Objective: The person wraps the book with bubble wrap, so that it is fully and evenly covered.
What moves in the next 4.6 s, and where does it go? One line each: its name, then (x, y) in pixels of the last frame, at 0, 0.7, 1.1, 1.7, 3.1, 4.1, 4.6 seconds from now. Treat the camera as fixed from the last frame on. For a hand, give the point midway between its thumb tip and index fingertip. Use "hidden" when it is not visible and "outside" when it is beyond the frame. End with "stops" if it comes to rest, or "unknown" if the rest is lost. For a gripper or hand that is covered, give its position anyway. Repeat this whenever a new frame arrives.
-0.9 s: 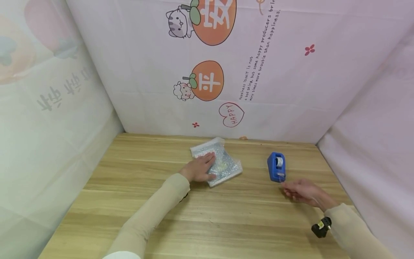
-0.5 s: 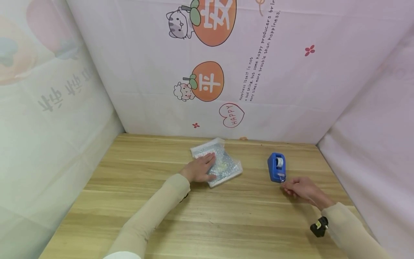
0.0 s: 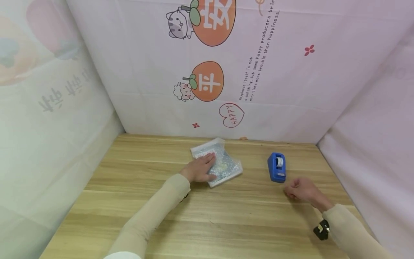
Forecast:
strip of clear tape: (283, 186) (271, 171) (253, 162) (229, 161) (219, 162) hidden hidden
right hand: (291, 192) (278, 177) (262, 170) (237, 164) (226, 166) (226, 164) (228, 163)

